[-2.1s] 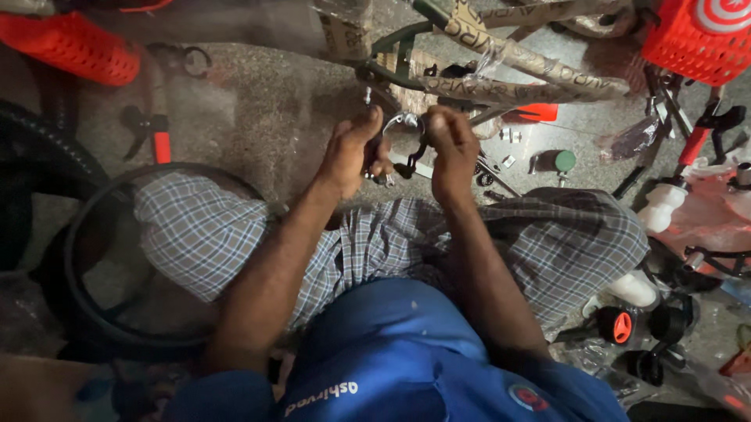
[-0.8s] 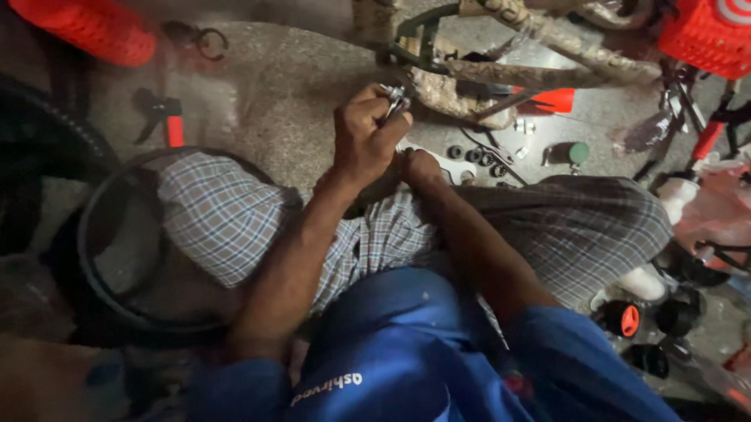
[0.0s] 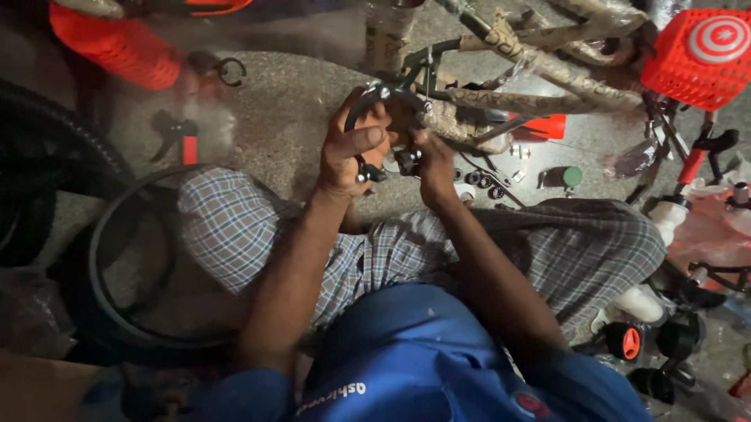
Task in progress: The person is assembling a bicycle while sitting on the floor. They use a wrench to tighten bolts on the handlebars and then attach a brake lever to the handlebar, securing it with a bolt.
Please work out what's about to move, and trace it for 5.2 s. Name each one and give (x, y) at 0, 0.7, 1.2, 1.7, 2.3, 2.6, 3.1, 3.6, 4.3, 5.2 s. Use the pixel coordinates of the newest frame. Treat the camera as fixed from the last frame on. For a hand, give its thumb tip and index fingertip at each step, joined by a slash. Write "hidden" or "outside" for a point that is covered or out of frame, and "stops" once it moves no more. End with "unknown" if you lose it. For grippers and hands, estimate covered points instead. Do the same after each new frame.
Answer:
black brake caliper: (375, 108) (395, 125) (392, 123) (405, 133) (415, 133) (399, 122) (400, 123) (398, 120) (397, 121) (403, 125)
small silver wrench: (415, 154) (437, 131) (435, 140) (444, 139) (463, 110) (453, 140) (436, 154) (472, 106) (459, 130) (448, 116)
left hand: (377, 134)/(387, 103) (383, 146)/(410, 94) (380, 144)/(410, 92) (396, 160)/(420, 104) (411, 147)/(433, 117) (370, 117)/(410, 89) (372, 122)/(411, 95) (368, 116)/(411, 91) (371, 119)/(415, 92) (382, 129)/(422, 96)
right hand: (424, 134)/(408, 135) (443, 136)/(434, 148) (449, 144)/(436, 162) (448, 149)/(441, 167) (484, 130)/(475, 128) (444, 135)/(450, 127) (444, 145)/(436, 125) (492, 107)/(484, 105) (436, 143)/(445, 128) (442, 130)/(456, 126)

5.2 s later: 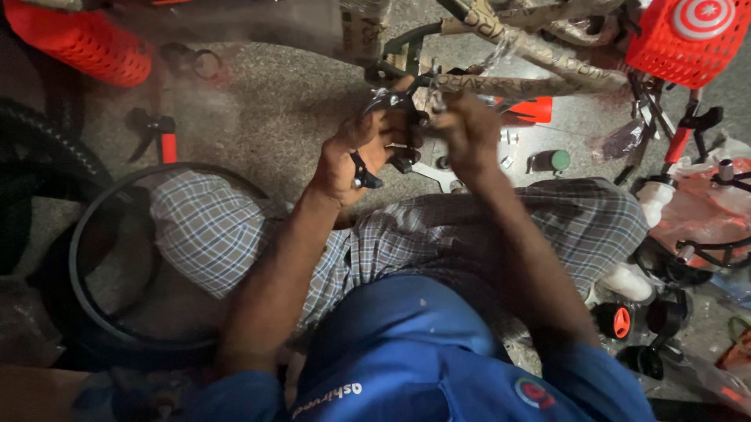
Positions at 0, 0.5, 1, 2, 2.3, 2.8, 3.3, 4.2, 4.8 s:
black brake caliper: (388, 111) (393, 114) (394, 115) (390, 118) (373, 99) (381, 101) (390, 118) (404, 114) (432, 113)
small silver wrench: (435, 101) (451, 103) (432, 136) (445, 130) (424, 119) (443, 108) (443, 133) (338, 166) (338, 166)
left hand: (365, 116)/(407, 81) (369, 121)/(414, 85) (386, 145)/(420, 85) (364, 143)/(409, 87) (344, 130)/(391, 63) (334, 104)/(407, 90) (355, 133)/(409, 100) (395, 111)/(377, 94) (380, 99)/(386, 117)
right hand: (430, 116)/(444, 112) (461, 127)/(444, 117) (438, 156)/(429, 165) (453, 136)/(450, 134) (434, 142)/(416, 153) (457, 106)/(454, 99) (458, 125)/(468, 133) (412, 149)/(403, 135) (467, 126)/(444, 133)

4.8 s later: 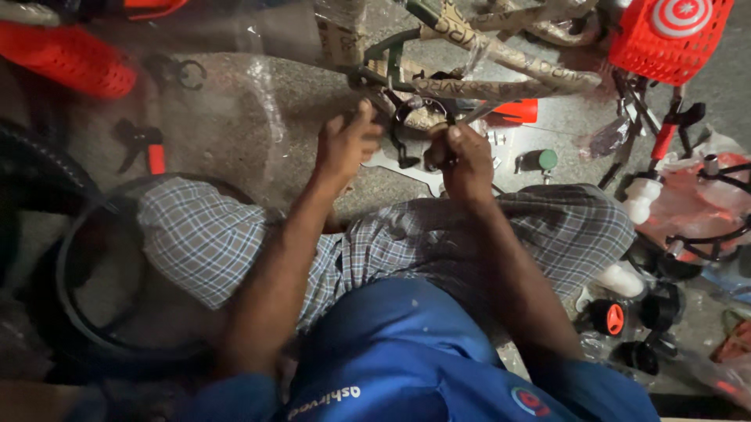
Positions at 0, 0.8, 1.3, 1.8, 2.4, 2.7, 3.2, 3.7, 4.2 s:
black brake caliper: (418, 117) (391, 151) (388, 152) (387, 152) (388, 156) (388, 156) (388, 154) (385, 150) (385, 141)
left hand: (366, 105)/(374, 122) (387, 124)/(396, 138) (390, 128)/(390, 135) (389, 129)/(384, 130) (389, 131)/(384, 138) (389, 131)/(384, 133) (390, 130)/(388, 138) (386, 126)/(393, 130) (387, 127)/(391, 129)
right hand: (453, 129)/(431, 136) (415, 122)/(404, 136) (401, 141)/(398, 124) (409, 142)/(404, 132) (407, 137)/(405, 145) (401, 141)/(395, 140) (406, 135)/(397, 128) (407, 138)/(400, 123) (402, 135)/(395, 130)

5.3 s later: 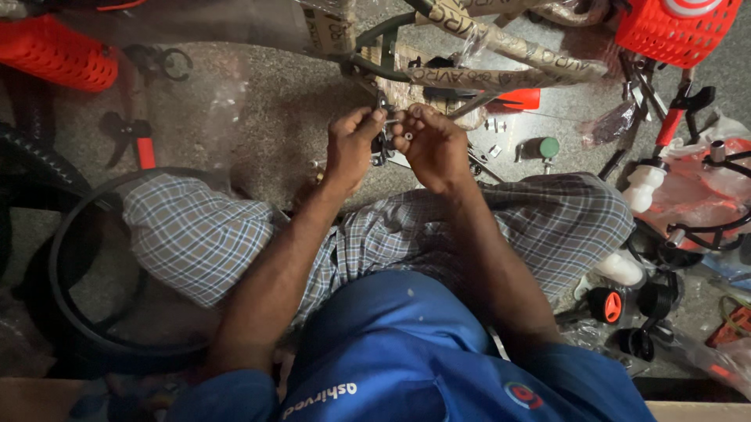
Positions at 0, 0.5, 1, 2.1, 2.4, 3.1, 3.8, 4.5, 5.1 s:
black brake caliper: (381, 134) (384, 133) (396, 121) (403, 108) (415, 99) hidden hidden hidden hidden
left hand: (380, 114)/(387, 115) (382, 117)/(389, 118) (382, 111)/(392, 113) (398, 94)/(403, 93) (404, 91)/(406, 85) (427, 98)/(414, 62) (429, 95)/(418, 75) (436, 77)/(428, 67) (430, 74)/(422, 60)
right hand: (427, 111)/(412, 114) (400, 128)/(396, 120) (428, 130)/(416, 142) (423, 110)/(420, 112) (425, 108)/(431, 101) (432, 108)/(436, 105) (429, 93)/(432, 83) (428, 109)/(424, 113) (430, 106)/(431, 97)

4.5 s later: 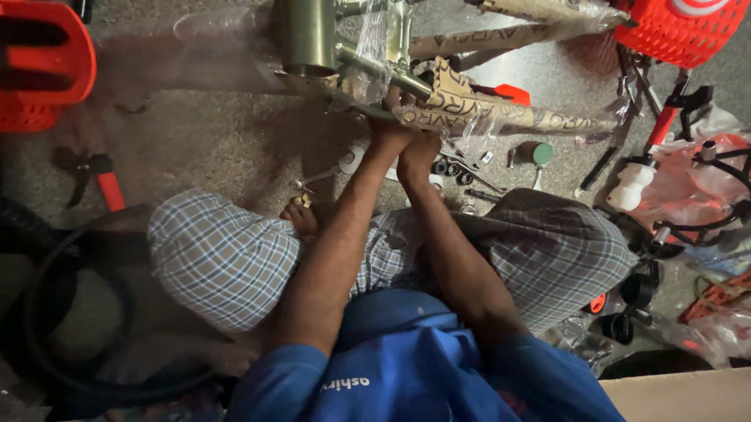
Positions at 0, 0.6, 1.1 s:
right hand: (410, 126)/(406, 129) (412, 125)/(413, 115) (420, 128)/(421, 119)

